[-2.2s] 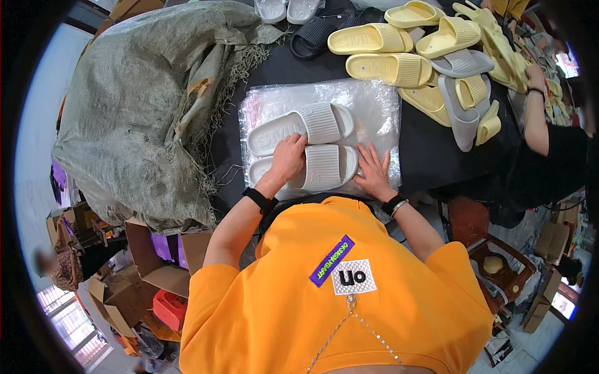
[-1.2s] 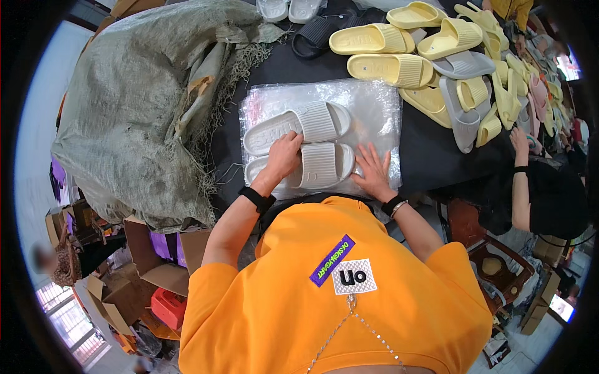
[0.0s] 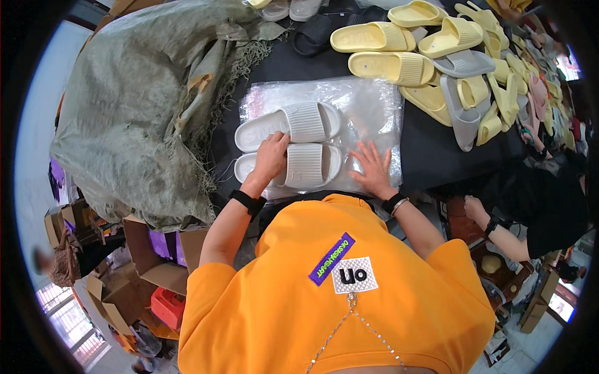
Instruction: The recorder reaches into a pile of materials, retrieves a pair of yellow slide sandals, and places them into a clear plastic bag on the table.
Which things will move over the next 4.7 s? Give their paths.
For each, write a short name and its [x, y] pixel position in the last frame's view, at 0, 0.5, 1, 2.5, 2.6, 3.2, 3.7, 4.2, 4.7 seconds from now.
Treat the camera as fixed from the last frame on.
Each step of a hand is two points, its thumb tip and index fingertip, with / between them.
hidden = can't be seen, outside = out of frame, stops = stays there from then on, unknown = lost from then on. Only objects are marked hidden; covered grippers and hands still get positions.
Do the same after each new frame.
pair of light gray slide sandals: [289, 145] [276, 144] [301, 132] [289, 146] [279, 145] [284, 138] [312, 136] [308, 145] [308, 145]
left hand: [285, 150]/[287, 141] [271, 151]/[271, 142] [295, 141]/[297, 133] [285, 149]/[287, 142] [275, 150]/[276, 143] [277, 146]/[278, 139] [303, 144]/[308, 136] [303, 150]/[310, 140] [300, 150]/[309, 140]

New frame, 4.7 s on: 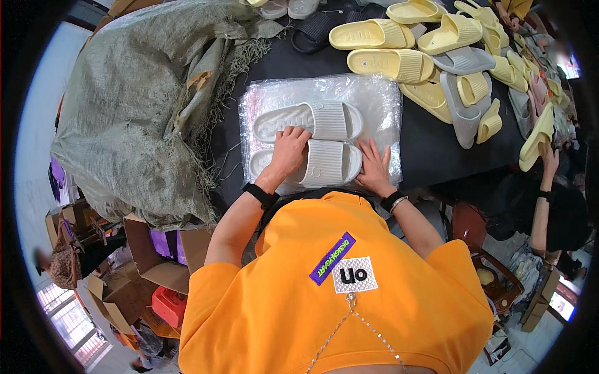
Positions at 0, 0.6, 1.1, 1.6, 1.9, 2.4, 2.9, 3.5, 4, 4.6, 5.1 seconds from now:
pair of light gray slide sandals: [308, 142] [296, 140] [311, 141] [308, 141] [287, 141] [293, 142] [294, 141] [298, 129] [279, 132] [283, 119] [315, 131]
left hand: [300, 147]/[309, 137] [289, 144]/[294, 135] [305, 146]/[311, 137] [302, 148]/[309, 138] [282, 146]/[285, 138] [288, 147]/[293, 138] [291, 145]/[295, 137] [292, 136]/[296, 128] [275, 137]/[277, 129] [277, 130]/[277, 122] [324, 137]/[331, 131]
right hand: [351, 172]/[356, 148] [350, 172]/[353, 150] [352, 171]/[355, 149] [351, 173]/[354, 148] [350, 171]/[353, 151] [350, 171]/[353, 151] [351, 172]/[354, 151] [351, 172]/[355, 150] [350, 173]/[353, 151] [359, 159]/[367, 136] [349, 159]/[350, 128]

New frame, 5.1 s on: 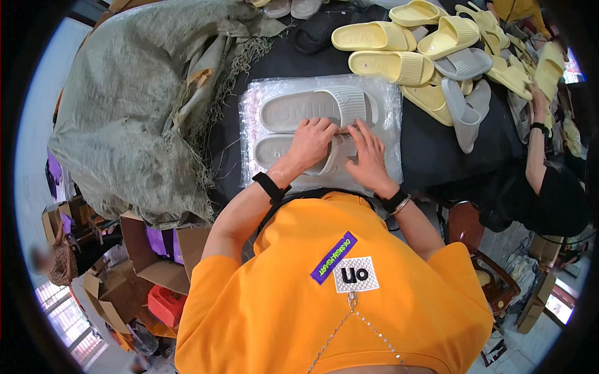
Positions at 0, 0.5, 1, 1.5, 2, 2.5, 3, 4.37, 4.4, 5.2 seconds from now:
pair of light gray slide sandals: [316, 131] [320, 141] [379, 119] [455, 89] [475, 81] [471, 95] stops
large gray-green woven sack: [146, 105] [146, 105] [146, 105] [146, 105] [146, 105] [146, 105] [146, 112] [146, 96] [144, 95] [173, 74]
left hand: [324, 137]/[332, 131] [321, 145]/[330, 138] [298, 129]/[292, 113] [300, 145]/[298, 127] [301, 146]/[299, 128] [261, 121]/[260, 111] [206, 131]/[202, 132] [129, 107]/[125, 104] [125, 105]/[122, 102] [148, 86]/[148, 83]
right hand: [349, 159]/[350, 128] [354, 144]/[363, 127] [417, 124]/[418, 116] [485, 119]/[487, 111] [470, 106]/[475, 96] [358, 160]/[356, 138] [354, 166]/[352, 146] [355, 169]/[356, 150] [355, 169]/[356, 150] [353, 178]/[352, 158]

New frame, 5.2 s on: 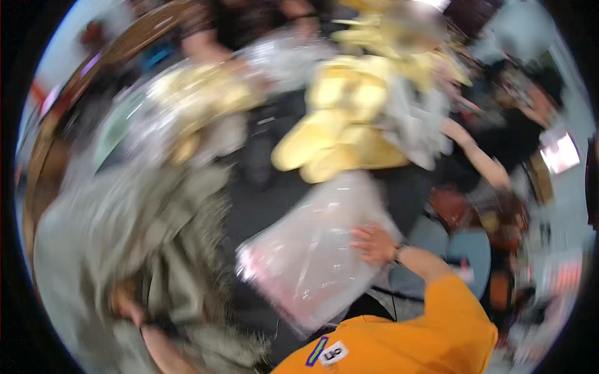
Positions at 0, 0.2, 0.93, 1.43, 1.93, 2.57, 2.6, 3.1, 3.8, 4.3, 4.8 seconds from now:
pair of yellow slide sandals: hidden hidden hidden [153, 308] [320, 267] [332, 252] [332, 251] [340, 240] [331, 250] stops
clear plastic bag: hidden hidden hidden [149, 306] [318, 268] [327, 256] [327, 255] [332, 245] [327, 252] [326, 252] [327, 257]
large gray-green woven sack: [136, 262] [136, 304] stops
left hand: [122, 287]/[119, 282] [146, 208]/[144, 202] [159, 157]/[159, 145] [175, 363]/[167, 348] [355, 307]/[343, 288] [288, 271]/[270, 263] [287, 272]/[270, 265] [292, 280]/[285, 283] [284, 273]/[281, 268] [295, 270]/[289, 261] [333, 279]/[324, 257]
right hand: [363, 257]/[353, 245] [356, 256]/[346, 243] [353, 258]/[342, 244] [357, 253]/[348, 238] [349, 240]/[341, 234] [366, 224]/[360, 214] [367, 221]/[362, 211] [368, 212]/[367, 200] [374, 218]/[372, 204] [367, 233]/[359, 228] [362, 232]/[360, 214]

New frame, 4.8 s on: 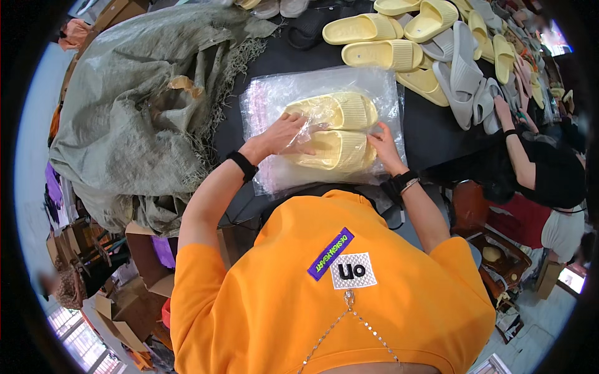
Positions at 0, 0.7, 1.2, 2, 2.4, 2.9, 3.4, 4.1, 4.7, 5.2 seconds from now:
pair of yellow slide sandals: [330, 131] [325, 125] [321, 122] [299, 129] [292, 129] [288, 127] [311, 130] [282, 132] [208, 122] [332, 116]
left hand: [313, 148]/[318, 125] [325, 132]/[329, 119] [311, 125]/[313, 116] [296, 131]/[298, 124] [287, 132]/[291, 124] [286, 133]/[288, 125] [312, 137]/[317, 124] [279, 141]/[283, 128] [203, 122]/[200, 107] [336, 119]/[341, 112]
right hand: [368, 135]/[377, 123] [371, 126]/[368, 126] [373, 120]/[353, 122] [369, 138]/[367, 138] [379, 143]/[383, 135] [387, 154]/[391, 144] [374, 154]/[377, 139] [395, 149]/[394, 146] [391, 154]/[391, 149] [372, 161]/[371, 158]

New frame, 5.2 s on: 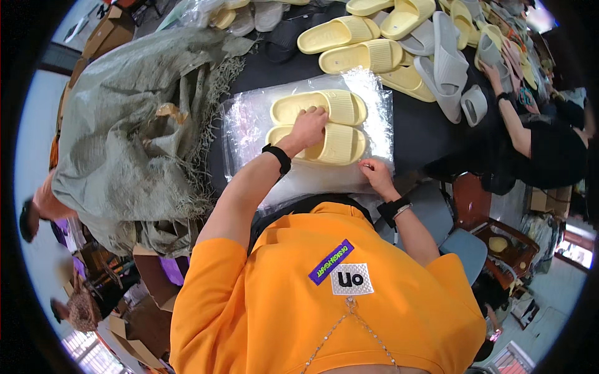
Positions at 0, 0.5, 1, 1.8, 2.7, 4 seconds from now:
pair of yellow slide sandals: [317, 126] [285, 119] [241, 154] [314, 121] [279, 161] [287, 154]
left hand: [322, 129]/[325, 122] [290, 126]/[291, 117] [235, 160]/[235, 153] [315, 124]/[320, 117] [279, 163]/[281, 151] [282, 161]/[285, 151]
right hand: [363, 167]/[362, 164] [359, 165]/[358, 163] [365, 163]/[362, 159] [363, 177]/[361, 176] [370, 173]/[368, 166] [379, 165]/[386, 146]

